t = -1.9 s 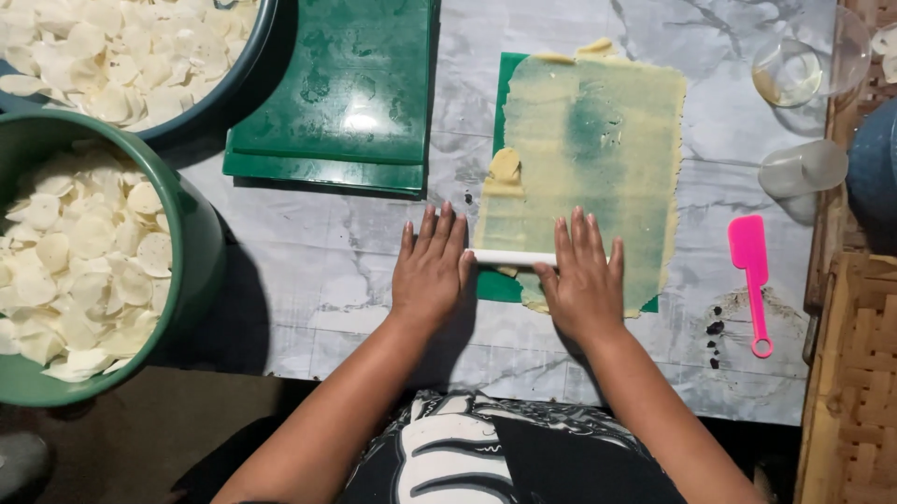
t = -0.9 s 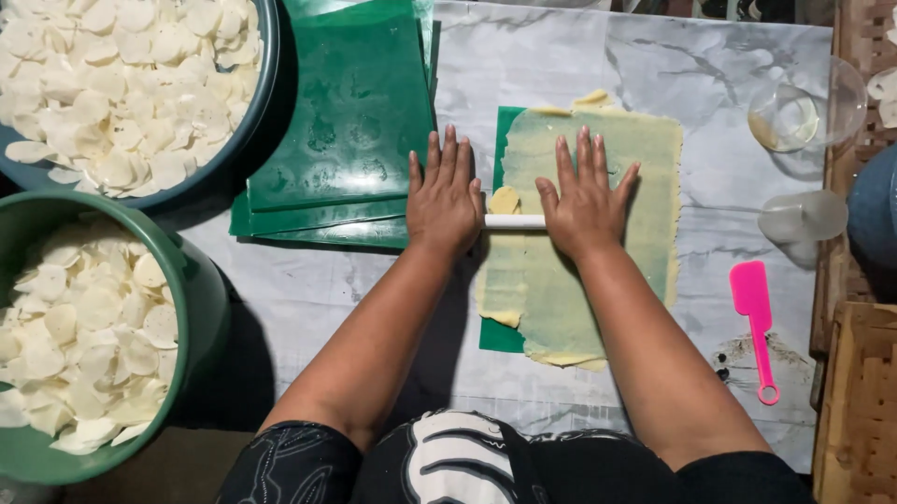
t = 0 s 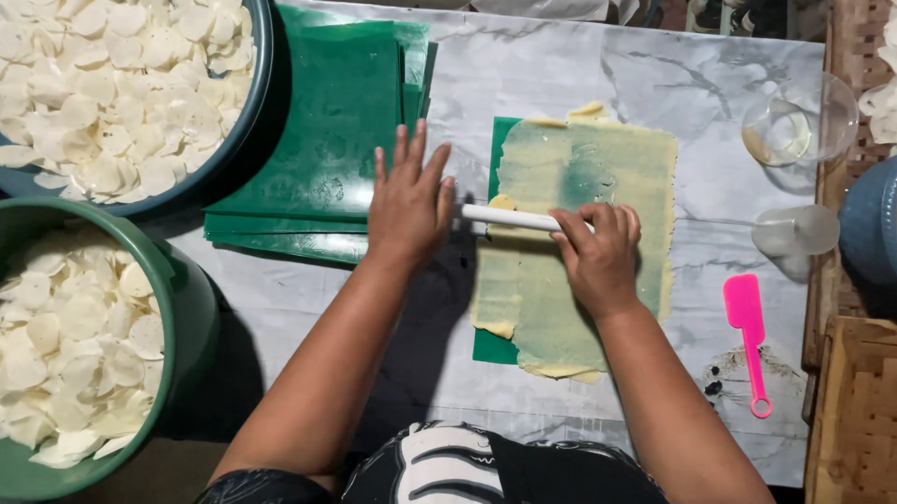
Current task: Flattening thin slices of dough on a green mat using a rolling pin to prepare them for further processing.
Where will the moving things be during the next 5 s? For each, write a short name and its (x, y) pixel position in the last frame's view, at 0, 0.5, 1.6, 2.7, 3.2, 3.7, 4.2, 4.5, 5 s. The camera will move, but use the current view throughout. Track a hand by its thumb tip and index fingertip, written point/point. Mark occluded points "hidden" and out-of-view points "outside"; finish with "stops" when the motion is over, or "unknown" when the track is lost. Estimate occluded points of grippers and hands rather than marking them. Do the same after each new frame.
white rolling pin: (521, 218) (530, 222) (533, 228) (517, 220) (521, 206) (519, 202) (516, 203) (513, 220) (512, 253)
left hand: (450, 179)/(450, 146) (460, 197)/(454, 156) (479, 193)/(485, 161) (478, 171)/(461, 134) (478, 170)/(467, 127) (473, 180)/(461, 136) (472, 176)/(459, 132) (467, 180)/(458, 139) (468, 241)/(457, 201)
right hand: (553, 237)/(555, 213) (531, 237)/(562, 191) (541, 248)/(543, 208) (536, 185)/(555, 151) (550, 224)/(544, 194) (541, 175)/(562, 137) (539, 168)/(564, 127) (549, 182)/(576, 146) (545, 243)/(572, 208)

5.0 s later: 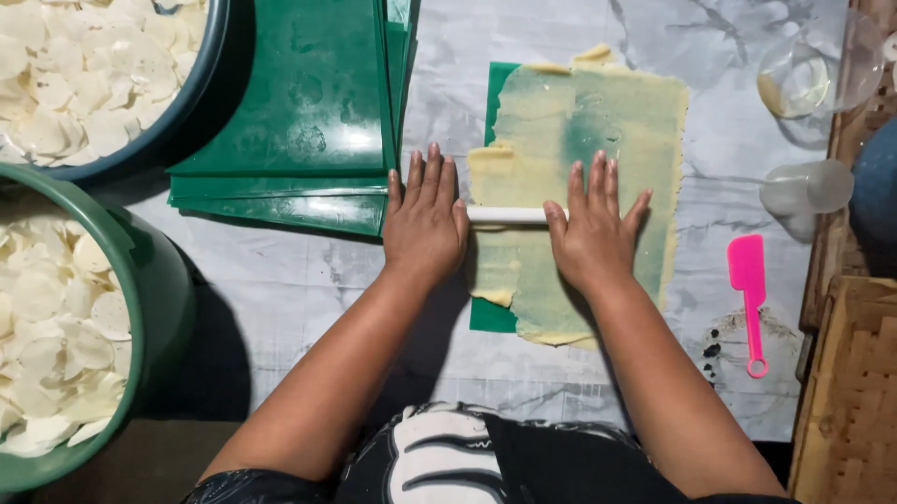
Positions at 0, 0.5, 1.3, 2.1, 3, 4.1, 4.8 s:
white rolling pin: (510, 216) (507, 252) (500, 250) (513, 311) (523, 116) (605, 95) (605, 95)
green mat covered with yellow dough: (577, 203) (577, 203) (577, 203) (577, 203) (577, 203) (582, 202) (611, 223)
left hand: (463, 204)/(451, 160) (469, 253)/(457, 208) (463, 224)/(453, 177) (455, 314)/(465, 291) (474, 117)/(461, 69) (500, 46)/(516, 48) (575, 73)/(573, 27)
right hand: (546, 204)/(575, 166) (537, 255)/(558, 210) (542, 233)/(560, 189) (553, 316)/(551, 290) (652, 119)/(663, 103) (680, 132)/(676, 146) (725, 182)/(777, 171)

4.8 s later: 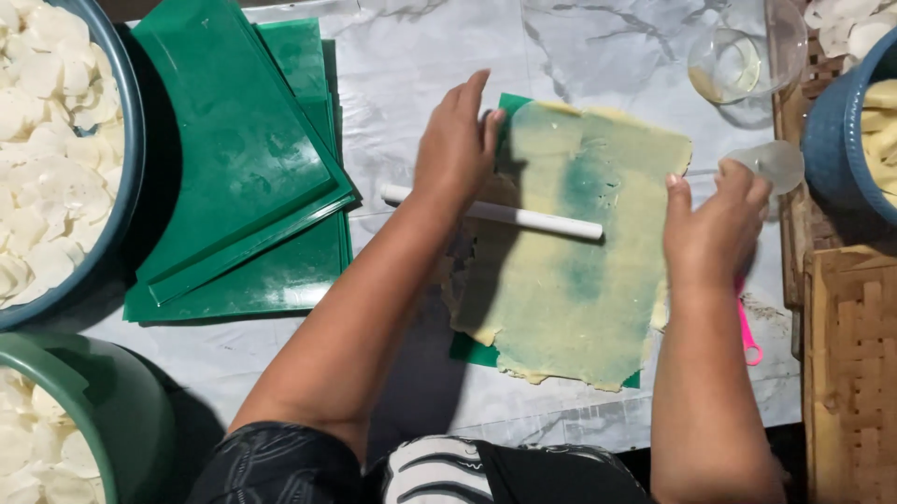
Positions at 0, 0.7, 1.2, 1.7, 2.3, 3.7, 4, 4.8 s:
white rolling pin: (492, 213) (504, 167) (470, 228) (467, 276) (468, 326) (470, 424) (472, 417) (523, 194)
left hand: (499, 113)/(485, 71) (469, 104)/(459, 54) (458, 198)/(453, 152) (450, 203)/(445, 151) (450, 211)/(433, 157) (454, 328)/(456, 282) (450, 287)/(441, 242) (474, 206)/(463, 156)
right hand: (674, 186)/(721, 167) (531, 130)/(569, 86) (536, 203)/(569, 168) (546, 229)/(569, 188) (537, 234)/(564, 193) (521, 350)/(557, 310) (532, 330)/(570, 288) (527, 234)/(570, 190)

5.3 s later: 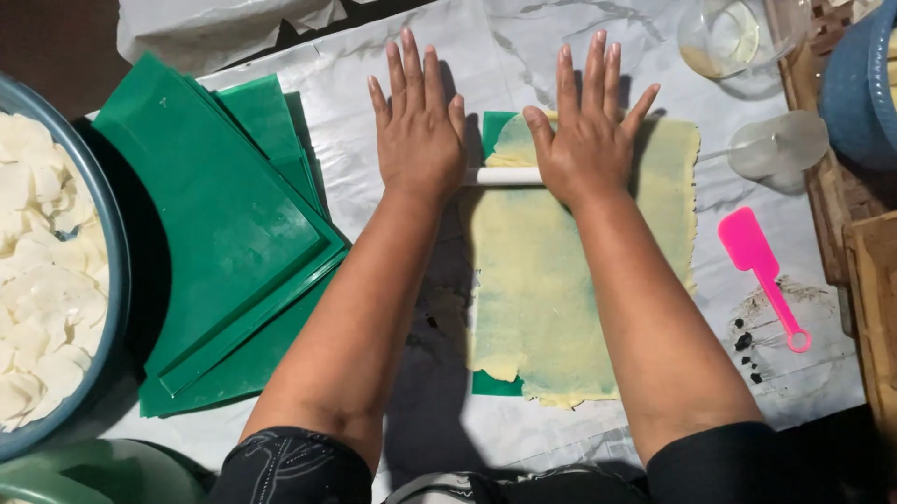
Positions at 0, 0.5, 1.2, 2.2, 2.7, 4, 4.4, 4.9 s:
white rolling pin: (510, 176) (530, 179) (520, 177) (513, 143) (528, 185) (507, 170) (499, 119) (505, 161)
left hand: (457, 100)/(428, 47) (477, 155)/(459, 103) (470, 183)/(454, 134) (463, 105)/(439, 53) (475, 195)/(448, 143) (450, 147)/(437, 100) (443, 33)/outside (453, 132)/(425, 82)
right hand: (527, 106)/(564, 46) (553, 197)/(556, 154) (532, 203)/(568, 143) (530, 114)/(571, 52) (533, 217)/(571, 156) (521, 159)/(551, 101) (515, 43)/outside (517, 158)/(535, 102)

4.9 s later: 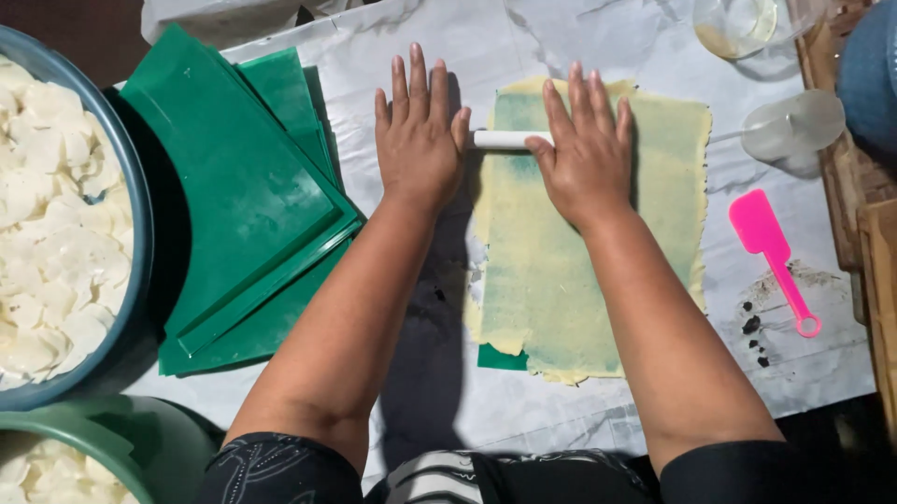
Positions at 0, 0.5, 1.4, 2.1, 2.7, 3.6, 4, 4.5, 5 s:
white rolling pin: (516, 140) (529, 230) (519, 281) (521, 313) (522, 374) (535, 296) (535, 325) (524, 335) (523, 367)
left hand: (466, 111)/(439, 60) (486, 148)/(471, 110) (479, 196)/(443, 145) (482, 235)/(443, 183) (468, 353)/(459, 307) (500, 210)/(475, 161) (485, 295)/(479, 233) (473, 263)/(440, 217) (465, 328)/(457, 273)
right hand: (527, 135)/(546, 81) (613, 181)/(622, 141) (587, 208)/(639, 167) (577, 255)/(619, 205) (568, 356)/(576, 310) (601, 237)/(635, 188) (585, 300)/(599, 248) (588, 275)/(616, 226) (576, 325)/(592, 277)

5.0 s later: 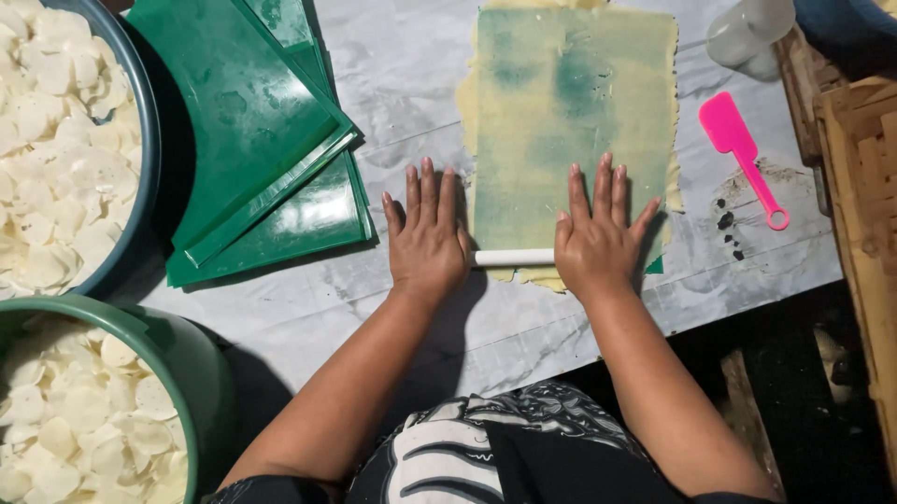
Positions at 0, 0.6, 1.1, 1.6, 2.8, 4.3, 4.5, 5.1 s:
white rolling pin: (513, 258) (518, 296) (532, 180) (520, 103) (517, 53) (514, 15) (514, 41) (530, 138)
left hand: (457, 223)/(448, 170) (454, 302)/(464, 285) (498, 169)/(472, 124) (478, 21)/outside (478, 38)/(454, 0) outside (480, 20)/outside (501, 75)/(477, 38)
right hand: (561, 214)/(574, 169) (567, 304)/(566, 281) (558, 177)/(592, 135) (574, 28)/outside (545, 39)/outside outside (547, 21)/outside (594, 96)/(603, 53)

